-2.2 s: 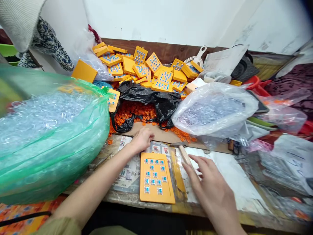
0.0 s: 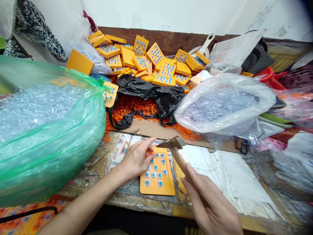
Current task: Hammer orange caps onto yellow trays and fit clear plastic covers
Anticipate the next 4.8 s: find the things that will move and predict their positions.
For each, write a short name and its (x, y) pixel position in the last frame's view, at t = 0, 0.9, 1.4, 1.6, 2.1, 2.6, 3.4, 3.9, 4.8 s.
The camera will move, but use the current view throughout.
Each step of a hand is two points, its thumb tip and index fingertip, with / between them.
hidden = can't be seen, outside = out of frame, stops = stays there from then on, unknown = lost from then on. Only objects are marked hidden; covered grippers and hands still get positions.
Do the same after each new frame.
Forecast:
wooden-handled hammer: (181, 163) (191, 164) (189, 168) (187, 167) (186, 168) (190, 169) (198, 171) (202, 169) (186, 177)
left hand: (151, 155)/(156, 140) (144, 125)/(146, 122) (152, 133)/(155, 133) (157, 156)/(162, 144) (157, 156)/(159, 141) (155, 126)/(157, 123) (162, 157)/(167, 145) (165, 129)/(168, 128) (165, 163)/(168, 148)
right hand: (185, 185)/(181, 164) (188, 178)/(190, 163) (189, 182)/(189, 167) (191, 184)/(190, 166) (191, 188)/(186, 168) unknown

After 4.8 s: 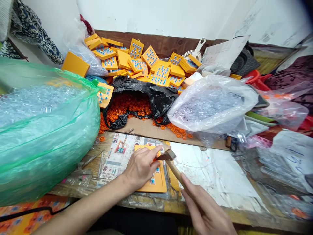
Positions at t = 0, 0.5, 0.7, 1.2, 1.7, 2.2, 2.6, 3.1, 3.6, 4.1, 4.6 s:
wooden-handled hammer: (176, 173) (192, 170) (196, 169) (194, 173) (171, 181) (170, 179) (168, 179) (184, 175) (184, 174) (178, 181) (170, 188)
orange cap: hidden hidden hidden hidden hidden hidden hidden hidden (127, 156) (126, 161) (139, 171)
left hand: (157, 160)/(161, 146) (155, 138)/(156, 135) (160, 126)/(160, 124) (152, 140)/(156, 133) (151, 166)/(156, 145) (147, 165)/(151, 143) (147, 166)/(150, 144) (121, 119)/(126, 118) (125, 156)/(128, 156) (125, 161)/(133, 150) (137, 171)/(140, 149)
right hand: (186, 194)/(181, 173) (189, 184)/(192, 169) (189, 179)/(197, 167) (190, 190)/(195, 172) (181, 204)/(173, 181) (181, 201)/(174, 179) (181, 203)/(172, 179) (181, 189)/(184, 173) (182, 189)/(185, 174) (178, 198)/(178, 180) (178, 211)/(170, 190)

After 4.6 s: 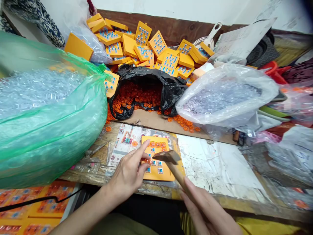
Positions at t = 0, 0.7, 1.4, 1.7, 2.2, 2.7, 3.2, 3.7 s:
wooden-handled hammer: (180, 178) (191, 169) (179, 180) (178, 179) (200, 166) (199, 168) (186, 181) (190, 179)
orange cap: (134, 144) (137, 147) (155, 163) stops
left hand: (145, 161)/(149, 140) (136, 148)/(141, 148) (156, 164)/(159, 145) (155, 163)/(156, 141) (129, 112)/(129, 113) (132, 137)/(135, 138) (162, 164)/(172, 146) (162, 160)/(164, 140)
right hand: (187, 199)/(182, 179) (188, 182)/(191, 168) (191, 202)/(185, 181) (192, 202)/(186, 181) (194, 179)/(201, 163) (194, 181)/(198, 164) (196, 202)/(194, 181) (196, 195)/(193, 175)

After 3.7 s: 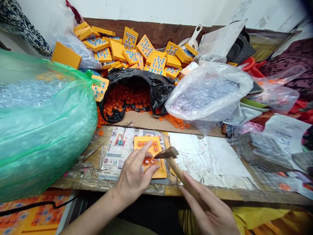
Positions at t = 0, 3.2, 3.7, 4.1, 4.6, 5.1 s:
wooden-handled hammer: (179, 174) (194, 162) (194, 163) (194, 163) (183, 164) (162, 166)
left hand: (153, 158)/(152, 139) (89, 125)/(92, 117) (112, 146)/(115, 142) (116, 148)/(117, 145) (124, 157)/(130, 147) (136, 154)/(140, 136)
right hand: (186, 188)/(182, 170) (186, 171)/(195, 156) (186, 171)/(194, 155) (186, 172)/(194, 156) (182, 179)/(186, 162) (171, 184)/(164, 166)

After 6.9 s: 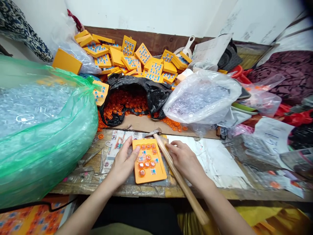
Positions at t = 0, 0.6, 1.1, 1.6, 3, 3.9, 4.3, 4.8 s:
yellow tray with blue switches: (148, 161) (154, 167) (148, 167) (151, 172) (147, 177) (155, 185) stops
orange cap: (140, 150) (143, 155) (138, 163) (143, 174) (136, 176) (143, 163) (145, 166) (145, 174)
orange cap: (143, 147) (148, 153) (146, 159) (151, 170) (146, 173) (150, 163) (153, 165) (152, 172)
orange cap: (148, 146) (153, 151) (152, 155) (158, 165) (156, 170) (157, 164) (158, 167) (160, 171)
orange cap: (153, 146) (158, 150) (158, 152) (166, 162) (165, 167) (164, 164) (166, 166) (168, 170)
orange cap: (155, 151) (160, 156) hidden hidden hidden (164, 172) (162, 169) (159, 166)
orange cap: (148, 157) (155, 165) hidden hidden hidden (155, 180) (152, 179) (149, 177)
orange cap: (141, 165) (149, 176) hidden hidden hidden (143, 190) (141, 190) (139, 189)
orange cap: (147, 164) (155, 173) hidden hidden hidden (151, 191) (149, 190) (147, 188)
orange cap: (153, 164) (160, 171) hidden hidden hidden (160, 191) (158, 189) (155, 187)
orange cap: (142, 173) (152, 185) (146, 191) (145, 198) (140, 204) (143, 203) (147, 209) (142, 205)
left hand: (138, 146)/(132, 136) (149, 158)/(142, 147) (141, 165)/(134, 148) (142, 175)/(139, 154) (137, 177)/(130, 154) (146, 166)/(143, 155) (144, 167)/(141, 154) (150, 176)/(138, 158)
right hand: (171, 150)/(163, 148) (179, 155)/(181, 152) (163, 170)/(163, 166) (161, 178)/(168, 161) (161, 183)/(161, 158) (194, 158)/(187, 147) (158, 176)/(148, 173) (152, 178)/(160, 148)

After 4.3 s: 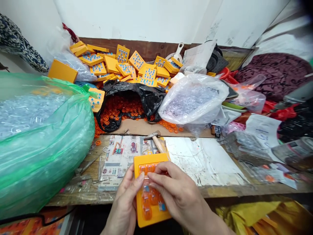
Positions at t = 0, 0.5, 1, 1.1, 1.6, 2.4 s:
yellow tray with blue switches: (153, 189) (153, 188) (148, 184) (148, 182) (146, 175) (142, 179)
orange cap: (143, 169) (143, 177) (132, 163) (133, 160) (132, 163) (128, 172)
orange cap: (151, 168) (151, 175) (139, 161) (139, 159) (139, 160) (136, 168)
orange cap: (157, 169) (159, 173) (146, 159) (145, 157) (146, 157) (145, 166)
orange cap: (164, 168) (166, 172) (153, 157) (152, 156) (153, 154) (153, 163)
orange cap: (161, 172) (158, 169) (155, 166) (153, 163) (156, 163) (155, 174)
orange cap: (151, 182) (148, 180) (146, 179) (145, 174) hidden hidden
orange cap: (149, 193) (147, 192) (145, 191) (143, 185) hidden hidden
orange cap: (157, 192) (155, 190) (153, 188) (150, 182) hidden hidden
orange cap: (147, 213) (142, 209) (138, 206) (135, 199) (141, 199) (134, 205)
clear plastic cover: hidden hidden hidden hidden (148, 177) (143, 183)
left hand: (142, 171)/(139, 158) (148, 179)/(136, 162) (135, 172)/(134, 159) (136, 174)/(138, 159) (165, 208)/(149, 172) (154, 207)/(142, 177)
right hand: (156, 178)/(146, 176) (150, 181)/(157, 151) (245, 167)/(246, 171) (248, 165)/(244, 167) (162, 192)/(160, 194) (152, 196)/(155, 170)

